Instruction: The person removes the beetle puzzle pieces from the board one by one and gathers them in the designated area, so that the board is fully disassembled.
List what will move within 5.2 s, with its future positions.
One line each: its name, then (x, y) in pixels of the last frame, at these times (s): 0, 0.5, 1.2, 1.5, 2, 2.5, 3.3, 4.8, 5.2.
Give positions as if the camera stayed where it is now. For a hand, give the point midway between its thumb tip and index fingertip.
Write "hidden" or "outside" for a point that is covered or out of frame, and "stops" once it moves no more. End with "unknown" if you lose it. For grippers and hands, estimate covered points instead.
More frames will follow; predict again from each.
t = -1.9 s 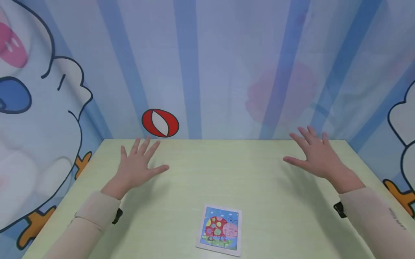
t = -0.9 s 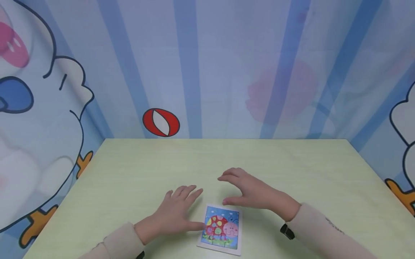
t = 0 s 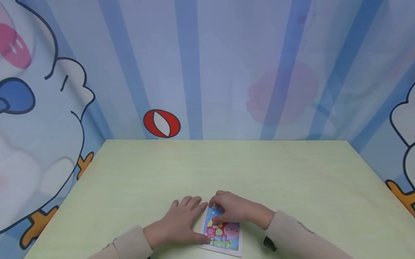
blue corner puzzle piece with yellow tab: (213, 212) (213, 212) (212, 212) (212, 212) (212, 212) (211, 212) (232, 177) (243, 164) (242, 164)
right hand: (210, 208) (211, 209) (211, 208) (210, 209) (211, 208) (210, 205) (230, 171) (241, 159) (240, 160)

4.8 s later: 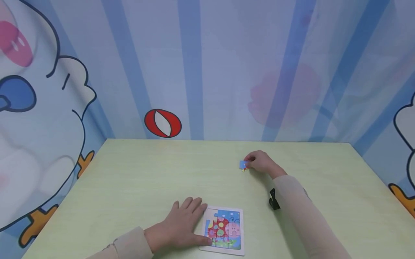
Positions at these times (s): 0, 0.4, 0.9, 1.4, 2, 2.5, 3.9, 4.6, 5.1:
right hand: (242, 160) (241, 161) (241, 159) (231, 164) (219, 197) (217, 210) (217, 212) (220, 210) (223, 206)

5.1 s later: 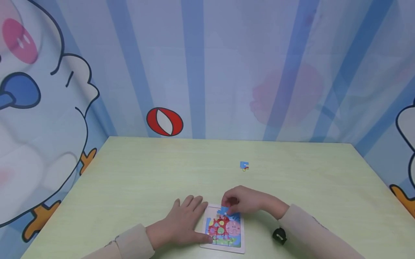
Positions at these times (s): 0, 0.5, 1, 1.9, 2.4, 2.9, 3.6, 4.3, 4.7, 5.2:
blue and red edge puzzle piece: (224, 212) (224, 211) (236, 187) (257, 162) (258, 163) stops
right hand: (223, 204) (224, 202) (235, 180) (253, 156) (254, 156) (253, 159) (253, 159) (253, 156) (249, 156) (239, 171)

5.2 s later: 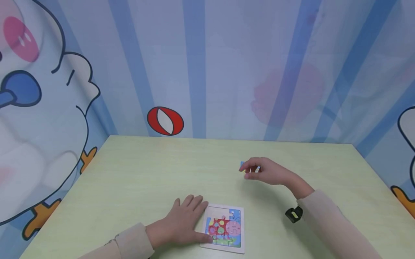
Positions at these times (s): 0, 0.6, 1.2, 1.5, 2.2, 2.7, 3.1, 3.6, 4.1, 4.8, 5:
blue corner puzzle piece with pink tab: (235, 214) (235, 214) (235, 215) (235, 215) (236, 215) (235, 215) (235, 214) (234, 213) (234, 213) (243, 197) (251, 186)
right hand: (240, 171) (233, 198) (229, 211) (229, 213) (229, 215) (229, 215) (229, 210) (230, 211) (230, 206) (239, 187) (246, 178)

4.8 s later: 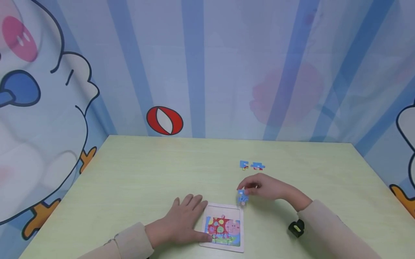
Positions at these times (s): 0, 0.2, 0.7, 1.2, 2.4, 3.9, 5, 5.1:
blue corner puzzle piece with pink tab: (243, 196) (250, 185) (266, 168) (271, 164) (273, 167) stops
right hand: (239, 187) (245, 177) (261, 161) (266, 157) (268, 162) (234, 176) (212, 210) (212, 212)

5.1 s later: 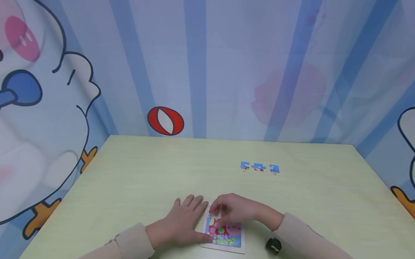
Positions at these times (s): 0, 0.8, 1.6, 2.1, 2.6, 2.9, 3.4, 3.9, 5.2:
red spotted puzzle piece with blue edge: (211, 222) (212, 221) (212, 221) (212, 221) (213, 220) (218, 211) (234, 187) (243, 180) (246, 180)
right hand: (213, 212) (212, 217) (212, 217) (211, 215) (211, 211) (217, 201) (232, 180) (240, 173) (242, 173)

